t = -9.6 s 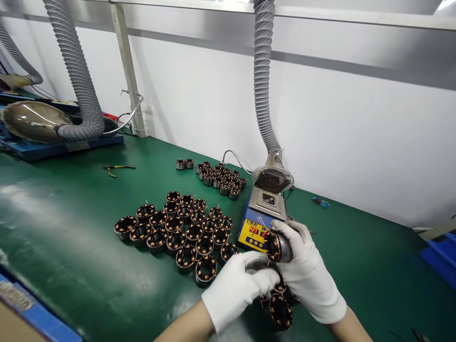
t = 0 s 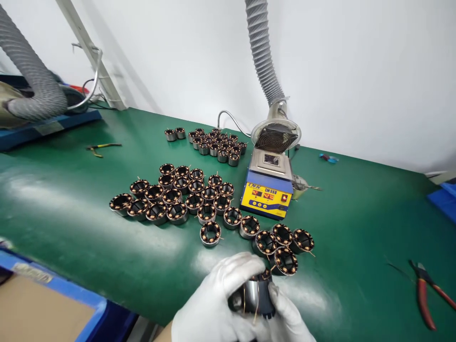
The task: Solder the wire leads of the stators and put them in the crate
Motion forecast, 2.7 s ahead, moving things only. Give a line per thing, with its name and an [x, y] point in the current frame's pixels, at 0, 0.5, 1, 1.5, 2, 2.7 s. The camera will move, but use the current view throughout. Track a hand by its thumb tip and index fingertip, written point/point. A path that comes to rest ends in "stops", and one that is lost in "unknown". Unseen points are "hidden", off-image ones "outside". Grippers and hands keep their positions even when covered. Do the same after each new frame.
metal stator with copper windings: [257, 294] [255, 293] [264, 302] [255, 296] [252, 297] [252, 298]
left hand: [263, 323]/[263, 267] [256, 265]/[263, 261] [258, 291]/[256, 269] [241, 260]/[242, 256] [241, 247]/[240, 243] [248, 278]/[246, 267]
right hand: [270, 286]/[254, 273] [269, 288]/[252, 272] [276, 274]/[243, 282] [247, 309]/[250, 273] [235, 301]/[254, 299] [236, 303]/[252, 298]

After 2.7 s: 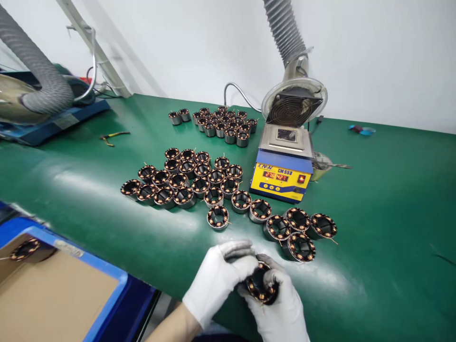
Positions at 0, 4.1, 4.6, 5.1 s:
metal stator with copper windings: [262, 283] [328, 102] [324, 146] [321, 185]
right hand: [246, 285]/[263, 282] [329, 82]/[328, 93] [297, 153]/[317, 123] [307, 190]/[325, 152]

